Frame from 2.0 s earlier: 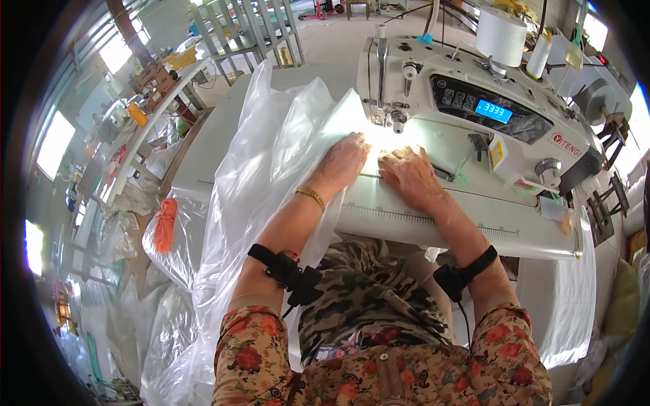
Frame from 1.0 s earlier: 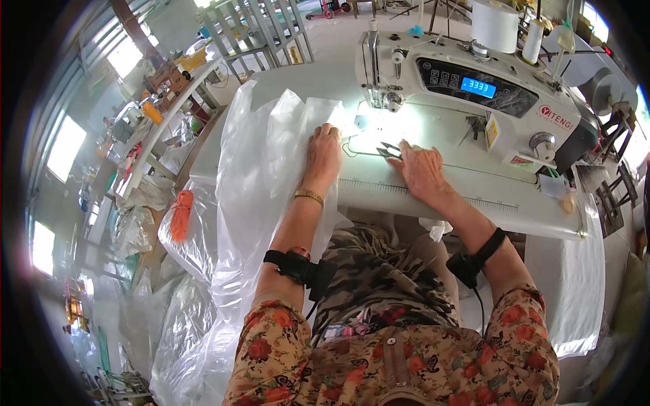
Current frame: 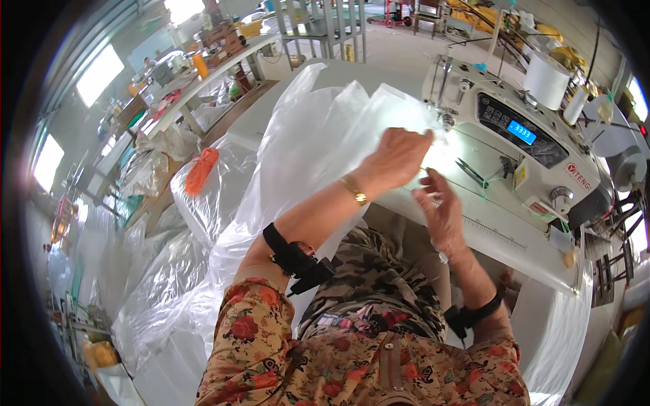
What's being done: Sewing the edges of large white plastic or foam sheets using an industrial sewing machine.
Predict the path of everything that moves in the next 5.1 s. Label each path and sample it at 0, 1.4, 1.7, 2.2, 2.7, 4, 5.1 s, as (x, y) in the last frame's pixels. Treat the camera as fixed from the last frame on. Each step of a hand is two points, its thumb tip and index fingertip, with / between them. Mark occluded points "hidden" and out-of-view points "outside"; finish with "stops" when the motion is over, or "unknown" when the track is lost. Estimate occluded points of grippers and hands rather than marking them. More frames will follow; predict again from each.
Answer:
translucent plastic liner bag: (300, 167) (349, 216) (355, 216) (350, 199) (333, 205) (383, 280) (383, 280)
white woven plastic sheet: hidden hidden (459, 344) (459, 344) (485, 334) (421, 188) (424, 34)
left hand: (417, 149)/(421, 143) (246, 117)/(234, 89) (380, 169)/(373, 150) (363, 162)/(355, 141) (359, 163)/(354, 143) (312, 59)/(323, 47) unknown
right hand: (415, 192)/(429, 171) (465, 210)/(459, 207) (492, 227)/(486, 224) (438, 367)/(448, 361) (499, 348)/(492, 359) (576, 291)/(565, 254) (576, 208)/(581, 187)

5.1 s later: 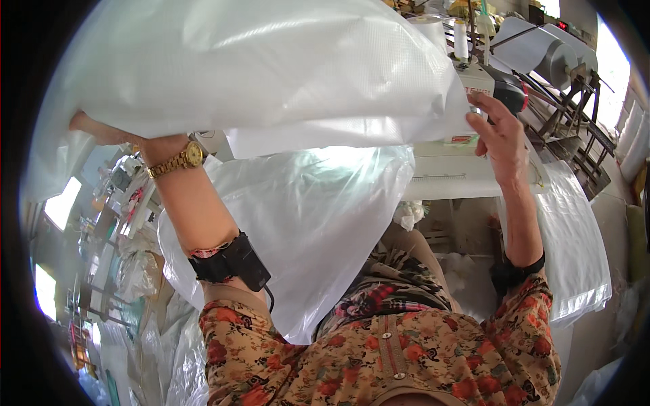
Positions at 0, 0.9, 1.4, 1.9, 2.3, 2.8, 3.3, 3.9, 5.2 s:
translucent plastic liner bag: (305, 223) (305, 223) (305, 223) (305, 223) (305, 223) (383, 172) (288, 144) (256, 173) (246, 212)
white woven plastic sheet: (264, 76) (230, 192) (263, 233) (294, 232) (287, 219) (267, 222) (282, 219) (280, 228) (305, 215)
left hand: (80, 108)/(103, 60) (217, 232)/(224, 229) (286, 222)/(289, 190) (187, 241)/(180, 234) (188, 174)/(181, 153) (367, 180)/(360, 178) (380, 172)/(369, 165) (376, 172)/(365, 165) (361, 112)/(351, 111)
right hand: (468, 113)/(472, 97) (360, 140)/(344, 137) (361, 197)/(341, 204) (405, 155)/(396, 159) (379, 166)/(369, 167) (426, 148)/(420, 139) (386, 162)/(387, 156) (394, 165)/(395, 159) (381, 153)/(379, 139)

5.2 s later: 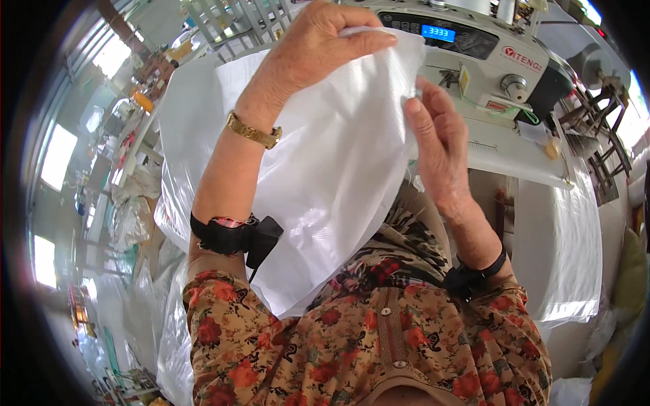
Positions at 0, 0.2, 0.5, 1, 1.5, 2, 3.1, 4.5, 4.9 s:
translucent plastic liner bag: (178, 208) (174, 201) (178, 197) (186, 190) (195, 183) (179, 192) (249, 84) (240, 105) (232, 102)
white woven plastic sheet: (300, 167) (305, 151) (305, 148) (310, 145) (329, 146) (282, 163) (274, 162) (273, 174) (270, 175)
left hand: (388, 44)/(373, 42) (400, 21)/(384, 21) (404, 15)/(386, 13) (392, 22)/(375, 24) (393, 47)/(381, 57) (396, 73)/(385, 83) (382, 65)/(361, 76) (364, 91)/(356, 88) (368, 100)/(358, 95)
right hand: (409, 100)/(405, 82) (392, 121)/(398, 90) (377, 148)/(375, 123) (404, 169)/(387, 149) (431, 86)/(426, 74) (399, 100)/(403, 94) (383, 83)/(380, 97) (375, 102)/(368, 95) (373, 106)/(369, 96)

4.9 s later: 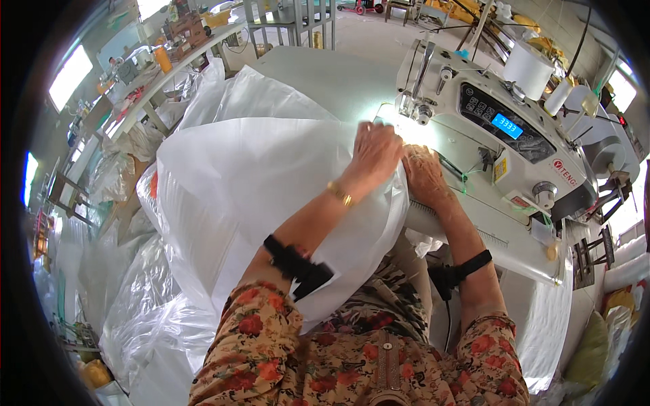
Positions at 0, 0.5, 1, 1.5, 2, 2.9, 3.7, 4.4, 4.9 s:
translucent plastic liner bag: (254, 105) (266, 99) (265, 97) (260, 89) (264, 89) (263, 96) (266, 91) (177, 187) (175, 230)
white woven plastic sheet: (274, 203) (270, 198) (276, 185) (272, 190) (274, 184) (271, 187) (276, 199) (278, 195) (299, 213)
left hand: (402, 157)/(392, 148) (386, 176)/(390, 149) (384, 161)/(385, 146) (390, 155)/(384, 146) (386, 153)/(384, 148) (378, 164)/(382, 155) (346, 157)/(344, 134) (314, 138)/(309, 113) (298, 145)/(295, 127)
right hand: (403, 163)/(401, 150) (394, 156)/(398, 148) (396, 149)/(398, 148) (401, 142)/(406, 137) (409, 124)/(414, 122) (410, 124)/(416, 122) (409, 163)/(410, 153) (303, 277)/(298, 272) (394, 292)/(385, 287)

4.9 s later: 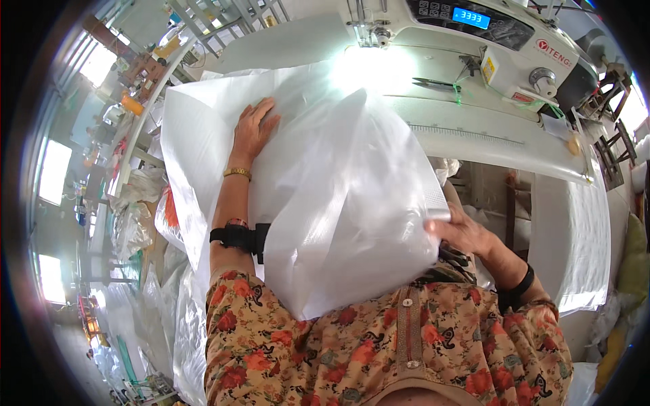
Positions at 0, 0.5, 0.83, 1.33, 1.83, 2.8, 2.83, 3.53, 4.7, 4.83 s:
translucent plastic liner bag: (188, 239) (198, 245) (200, 245) (194, 262) (195, 256) (178, 239) (176, 233) (204, 248) (207, 267) (208, 260)
white woven plastic sheet: (300, 178) (287, 191) (287, 200) (289, 212) (285, 210) (280, 223) (280, 217) (290, 209) (277, 242) (280, 240)
left hand: (280, 116)/(272, 102) (335, 191)/(329, 187) (318, 216)/(310, 212) (366, 238)/(350, 240) (352, 258)/(355, 251) (264, 237)/(253, 246) (260, 233)/(247, 240) (339, 271)/(330, 275) (342, 276)/(340, 276) (344, 280)/(337, 282)
right hand: (419, 227)/(410, 225) (419, 201)/(424, 187) (394, 194)/(399, 201) (382, 257)/(398, 248) (357, 281)/(365, 269) (342, 221)/(342, 199) (348, 191)/(353, 166) (412, 217)/(430, 221) (350, 312)/(351, 304) (348, 320)/(345, 314)

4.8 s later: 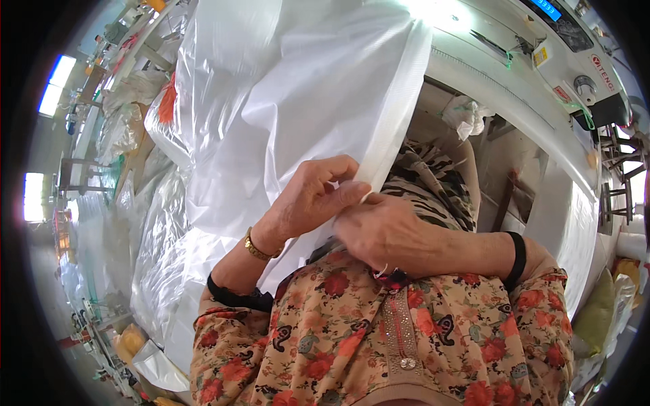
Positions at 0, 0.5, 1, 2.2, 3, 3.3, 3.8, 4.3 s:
translucent plastic liner bag: (203, 127) (197, 65) (184, 67) (192, 98) (195, 81) (193, 80) (199, 63) (203, 58)
white woven plastic sheet: (300, 122) (294, 50) (276, 92) (298, 100) (298, 83) (296, 86) (306, 66) (308, 63)
left hand: (363, 184)/(352, 188) (325, 93)/(322, 87) (332, 195)/(336, 187) (402, 209)/(402, 199) (397, 171)/(407, 157) (404, 173)/(410, 161) (397, 142)/(393, 135) (418, 95)/(412, 92)
right hand: (349, 240)/(349, 230) (283, 47)/(281, 41) (416, 67)/(413, 68) (443, 36)/(441, 34) (440, 38)/(441, 41) (439, 58)/(438, 58) (427, 43)/(424, 45) (429, 21)/(437, 17)

